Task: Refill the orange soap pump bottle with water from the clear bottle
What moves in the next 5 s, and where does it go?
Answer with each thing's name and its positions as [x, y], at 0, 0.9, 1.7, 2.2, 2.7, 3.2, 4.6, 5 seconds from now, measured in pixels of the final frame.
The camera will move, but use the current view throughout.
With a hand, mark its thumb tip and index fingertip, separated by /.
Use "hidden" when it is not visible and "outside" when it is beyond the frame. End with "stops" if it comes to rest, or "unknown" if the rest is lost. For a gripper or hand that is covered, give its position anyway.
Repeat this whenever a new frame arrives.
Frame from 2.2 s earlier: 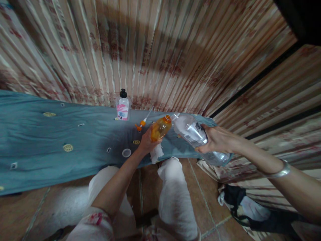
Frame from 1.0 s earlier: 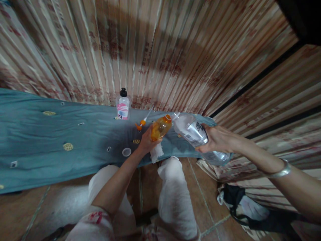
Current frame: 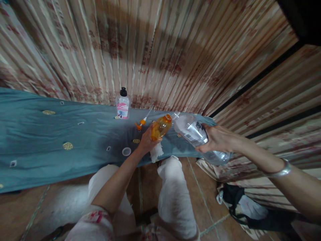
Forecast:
right hand: [196, 147]/[200, 135] [196, 147]/[200, 136] [196, 148]/[201, 135] [197, 148]/[201, 135] [197, 148]/[201, 135] [197, 148]/[200, 136] [193, 147]/[195, 131] [193, 146]/[194, 131]

